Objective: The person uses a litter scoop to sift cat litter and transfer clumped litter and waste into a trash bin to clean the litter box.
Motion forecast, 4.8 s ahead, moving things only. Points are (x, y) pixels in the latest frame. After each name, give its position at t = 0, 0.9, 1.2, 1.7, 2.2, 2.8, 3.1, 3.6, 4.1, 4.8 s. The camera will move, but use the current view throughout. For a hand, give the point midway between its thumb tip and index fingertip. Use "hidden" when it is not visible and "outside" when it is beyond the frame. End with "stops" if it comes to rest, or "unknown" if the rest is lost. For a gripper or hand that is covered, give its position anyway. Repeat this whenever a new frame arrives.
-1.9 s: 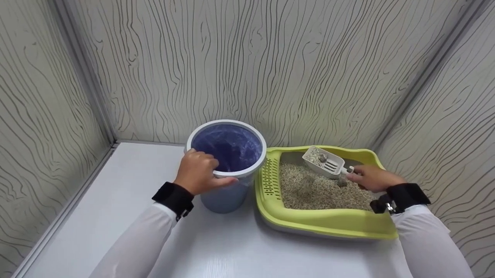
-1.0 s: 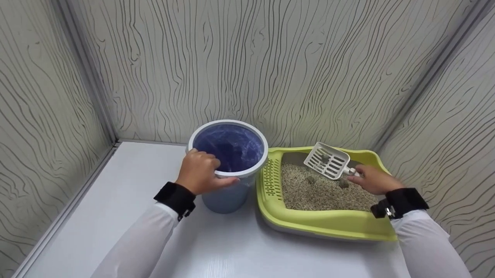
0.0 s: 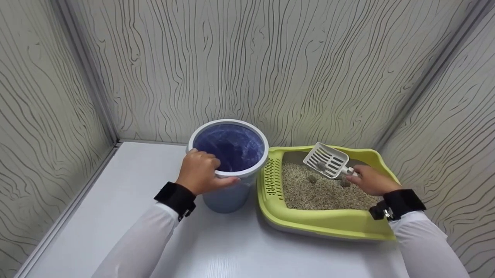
white slotted litter scoop: (328, 162) (325, 144) (294, 127) (240, 129) (242, 132) (281, 128) (318, 139) (331, 170) (332, 178) (321, 176)
gray litter clump: (321, 166) (321, 147) (288, 130) (235, 138) hidden hidden hidden hidden hidden hidden
right hand: (353, 186) (348, 168) (323, 156) (275, 145) (274, 146) (309, 152) (344, 161) (356, 183) (359, 185) (344, 183)

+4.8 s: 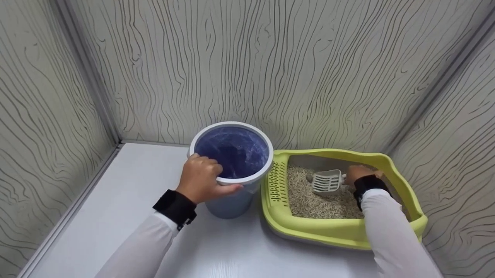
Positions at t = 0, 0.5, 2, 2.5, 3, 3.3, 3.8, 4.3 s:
white slotted litter scoop: (328, 181) (302, 178) (337, 168) (337, 167) (332, 173) (330, 177) stops
gray litter clump: (310, 178) hidden (335, 170) (334, 169) (331, 181) (328, 182) (327, 184) (326, 186)
right hand: (353, 189) (323, 185) (367, 189) (367, 189) (363, 194) (359, 197) stops

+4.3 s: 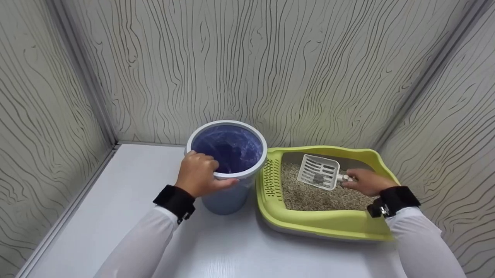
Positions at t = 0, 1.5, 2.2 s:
white slotted litter scoop: (321, 172) (320, 165) (270, 122)
gray litter clump: (318, 179) (314, 172) (263, 131)
right hand: (348, 191) (348, 185) (301, 145)

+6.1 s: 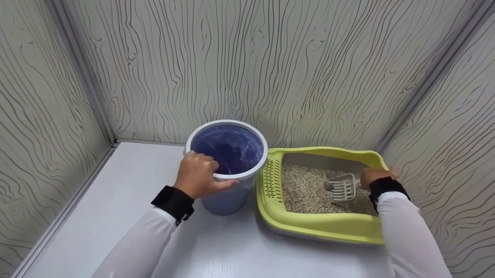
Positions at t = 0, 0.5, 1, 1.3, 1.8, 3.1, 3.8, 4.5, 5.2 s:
white slotted litter scoop: (343, 188) (315, 181) (303, 177) (317, 173) (329, 163) (326, 154) (323, 164) stops
gray litter clump: (329, 186) hidden hidden hidden hidden (324, 146) (317, 166) (321, 161) (318, 169)
right hand: (371, 193) (336, 189) (327, 189) (342, 187) (355, 184) (351, 180) (351, 185) (349, 186) (347, 187)

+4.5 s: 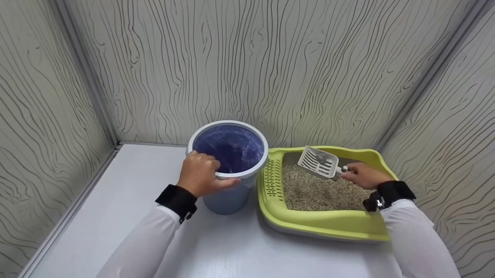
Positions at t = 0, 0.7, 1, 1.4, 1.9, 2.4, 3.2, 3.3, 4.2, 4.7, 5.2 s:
white slotted litter scoop: (321, 163) (320, 164) (320, 166) (319, 166) (318, 167) (315, 152) (241, 126) (240, 129) (248, 132) (301, 138) (330, 169)
gray litter clump: (320, 160) (318, 168) (324, 167) (316, 174) (313, 172) (309, 157) (242, 136) (234, 142) hidden hidden hidden
right hand: (348, 184) (347, 185) (346, 186) (346, 185) (347, 187) (345, 172) (275, 140) (274, 140) (279, 152) (329, 165) (359, 186)

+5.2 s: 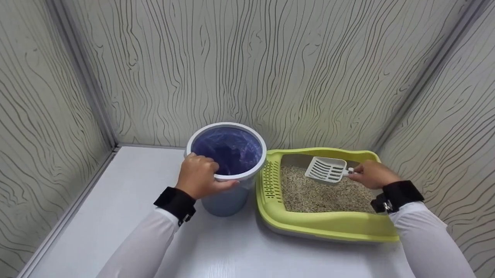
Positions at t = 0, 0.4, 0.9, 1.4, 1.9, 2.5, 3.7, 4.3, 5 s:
white slotted litter scoop: (328, 170) (343, 179) (340, 178) (338, 177) (304, 175) (296, 176) (325, 160) (324, 157) (325, 154)
gray litter clump: (329, 175) (329, 175) (329, 175) (329, 175) hidden hidden (321, 156) (321, 154) (322, 152)
right hand: (357, 187) (368, 189) unknown

